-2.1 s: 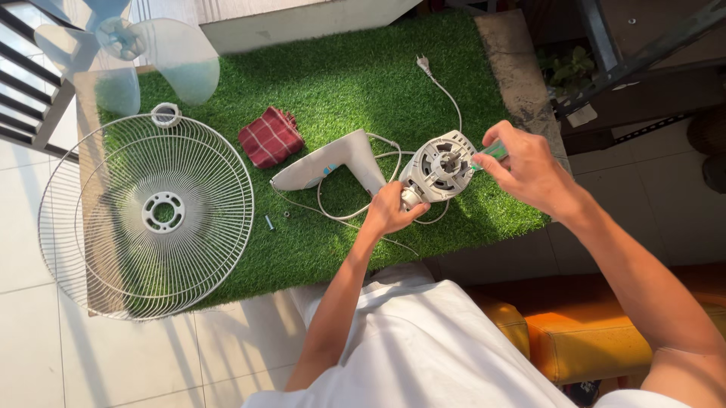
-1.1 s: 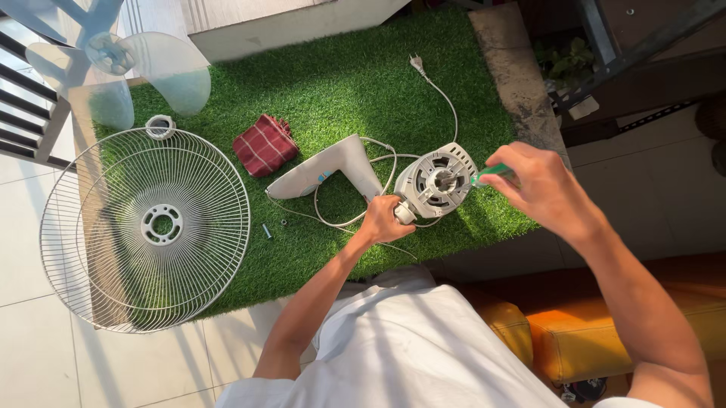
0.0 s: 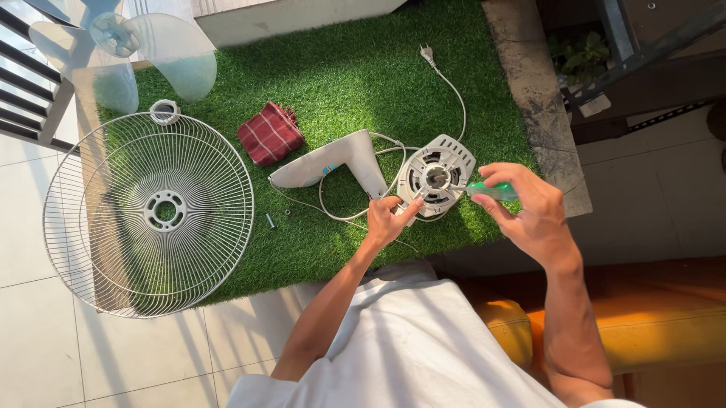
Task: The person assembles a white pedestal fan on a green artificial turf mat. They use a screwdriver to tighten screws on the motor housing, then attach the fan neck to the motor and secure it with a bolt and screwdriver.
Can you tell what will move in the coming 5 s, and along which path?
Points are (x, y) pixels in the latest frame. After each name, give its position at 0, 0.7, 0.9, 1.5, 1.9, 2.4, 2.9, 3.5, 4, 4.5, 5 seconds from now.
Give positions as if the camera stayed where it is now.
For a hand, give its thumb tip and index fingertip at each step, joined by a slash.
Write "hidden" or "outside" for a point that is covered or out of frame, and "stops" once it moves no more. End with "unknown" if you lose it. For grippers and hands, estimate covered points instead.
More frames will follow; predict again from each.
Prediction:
green-handled screwdriver: (481, 189) (472, 189) (470, 190) (471, 186) (465, 180) (463, 185) (464, 171) (459, 170) (457, 171) (454, 177) (454, 177)
left hand: (420, 203)/(408, 210) (407, 200)/(394, 215) (405, 197)/(398, 212) (409, 197)/(393, 216) (411, 197)/(391, 216) (409, 194)/(392, 215) (408, 194)/(394, 214) (407, 195)/(394, 215) (407, 195)/(398, 209) (407, 195)/(397, 210) (408, 195)/(392, 215)
right hand: (475, 197)/(489, 182) (481, 195)/(489, 188) (473, 201)/(483, 191) (463, 196)/(491, 168) (460, 187)/(476, 176) (475, 203)/(469, 185) (463, 185)/(451, 158) (457, 186)/(458, 146) (458, 182)/(463, 164) (461, 193)/(458, 172) (465, 190)/(454, 167)

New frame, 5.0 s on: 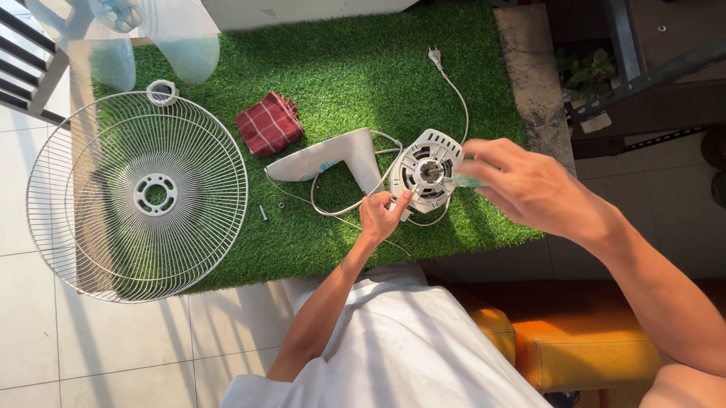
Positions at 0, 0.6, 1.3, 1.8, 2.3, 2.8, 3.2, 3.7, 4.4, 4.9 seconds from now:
green-handled screwdriver: (463, 179) (468, 176) (468, 179) (470, 176) (463, 185) (469, 184) (469, 180) (458, 184) (472, 170) (479, 171)
right hand: (473, 193)/(464, 169) (474, 189)/(471, 163) (472, 192)/(481, 176) (470, 180)/(481, 157) (501, 204)/(468, 185) (488, 198)/(480, 181) (481, 189)/(476, 169) (470, 200)/(473, 188) (464, 184)/(458, 180) (458, 159)/(465, 186)

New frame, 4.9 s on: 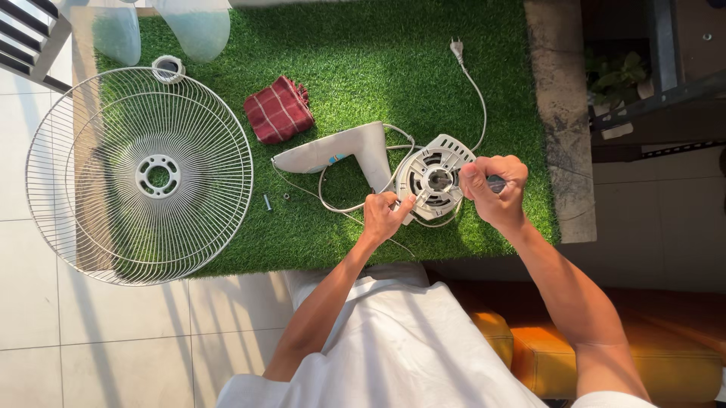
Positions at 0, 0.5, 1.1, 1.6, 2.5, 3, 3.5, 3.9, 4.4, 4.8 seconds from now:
green-handled screwdriver: (490, 182) (493, 183) (489, 186) (467, 189) (517, 193) (322, 208) (239, 286) (229, 290) (262, 265) (301, 270)
left hand: (413, 198)/(403, 205) (414, 199)/(406, 203) (412, 200)/(404, 206) (419, 201)/(410, 206) (404, 181)/(387, 177) (328, 195)/(334, 182) (223, 262)/(211, 249) (233, 282)/(227, 271) (276, 277)/(271, 262) (306, 286)/(302, 267)
right hand: (469, 168)/(474, 196) (473, 160)/(476, 192) (468, 160)/(469, 192) (438, 173)/(444, 190) (553, 203)/(581, 182) (356, 272)/(343, 254) (335, 186)/(331, 179) (332, 177)/(328, 170) (327, 183)/(326, 176) (320, 215)/(314, 211)

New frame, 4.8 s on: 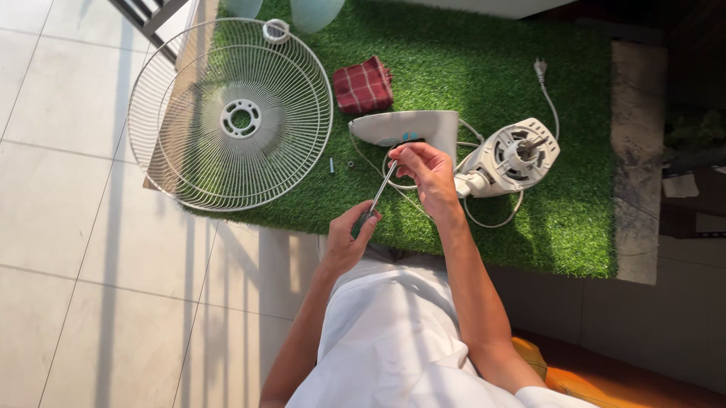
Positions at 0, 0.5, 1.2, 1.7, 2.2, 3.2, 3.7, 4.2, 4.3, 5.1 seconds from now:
green-handled screwdriver: (373, 204) (393, 205) (391, 194) (401, 185) (405, 172) (452, 156) (452, 162) (448, 170) (453, 166) (487, 158)
white fan motor housing: (514, 158) (514, 158) (514, 158) (514, 145) (517, 162) (504, 172) (488, 180) stops
small metal screw: (395, 163) (421, 168) (413, 144) (421, 141) (424, 132) (488, 126) (489, 153) hidden hidden hidden
left hand: (374, 219)/(374, 203) (391, 221)/(398, 205) (387, 207)/(396, 190) (398, 197)/(405, 183) (403, 186)/(409, 173) (447, 172)/(451, 156) (423, 183)/(444, 157) (418, 187)/(435, 166) (426, 183)/(444, 161) (475, 175)/(487, 163)
right hand: (407, 152)/(400, 150) (429, 162)/(418, 161) (541, 139)/(564, 114) (520, 140)/(519, 136) (525, 155)/(529, 152) (531, 163)/(531, 145) (516, 168)/(520, 148) stops

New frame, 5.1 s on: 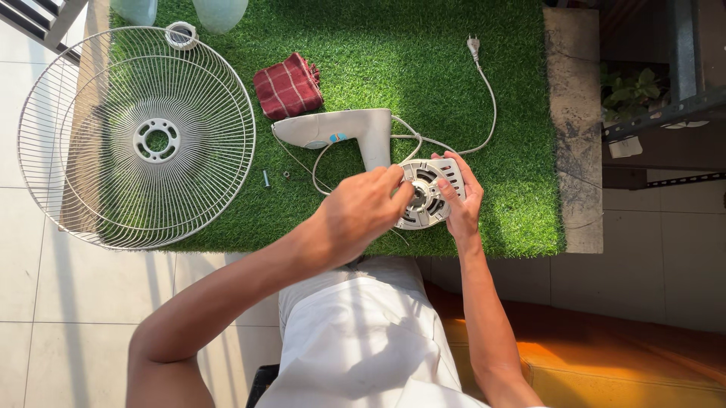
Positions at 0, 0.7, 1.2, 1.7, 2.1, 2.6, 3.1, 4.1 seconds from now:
green-handled screwdriver: (399, 188) (388, 195) (385, 187) (379, 186) (375, 186) (377, 188) (379, 190) (380, 201)
left hand: (390, 207)/(399, 194) (388, 209)/(384, 192) (373, 211)/(375, 204) (377, 224)/(380, 218) (388, 226)/(390, 171) (363, 202)/(366, 201) (385, 205)/(382, 161) (382, 214)/(380, 192)

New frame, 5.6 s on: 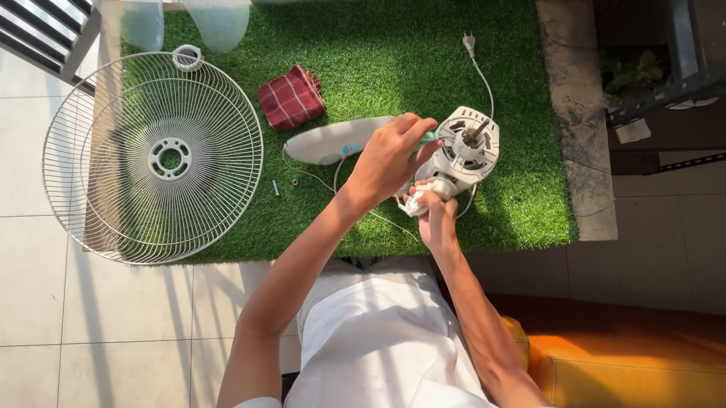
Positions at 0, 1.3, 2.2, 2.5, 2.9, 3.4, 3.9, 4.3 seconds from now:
white fan motor housing: (463, 152) (455, 145) (457, 139) (459, 136) (451, 142) stops
left hand: (439, 143)/(433, 126) (464, 121)/(467, 107) (444, 123)/(457, 124) (473, 100)/(454, 77) (485, 93)/(483, 92) (459, 93)/(452, 93) (479, 114)/(493, 75) (460, 103)/(454, 97)
right hand: (420, 197)/(423, 183) (439, 200)/(433, 178) (437, 191)/(437, 173) (439, 194)/(439, 175) (433, 198)/(431, 178) stops

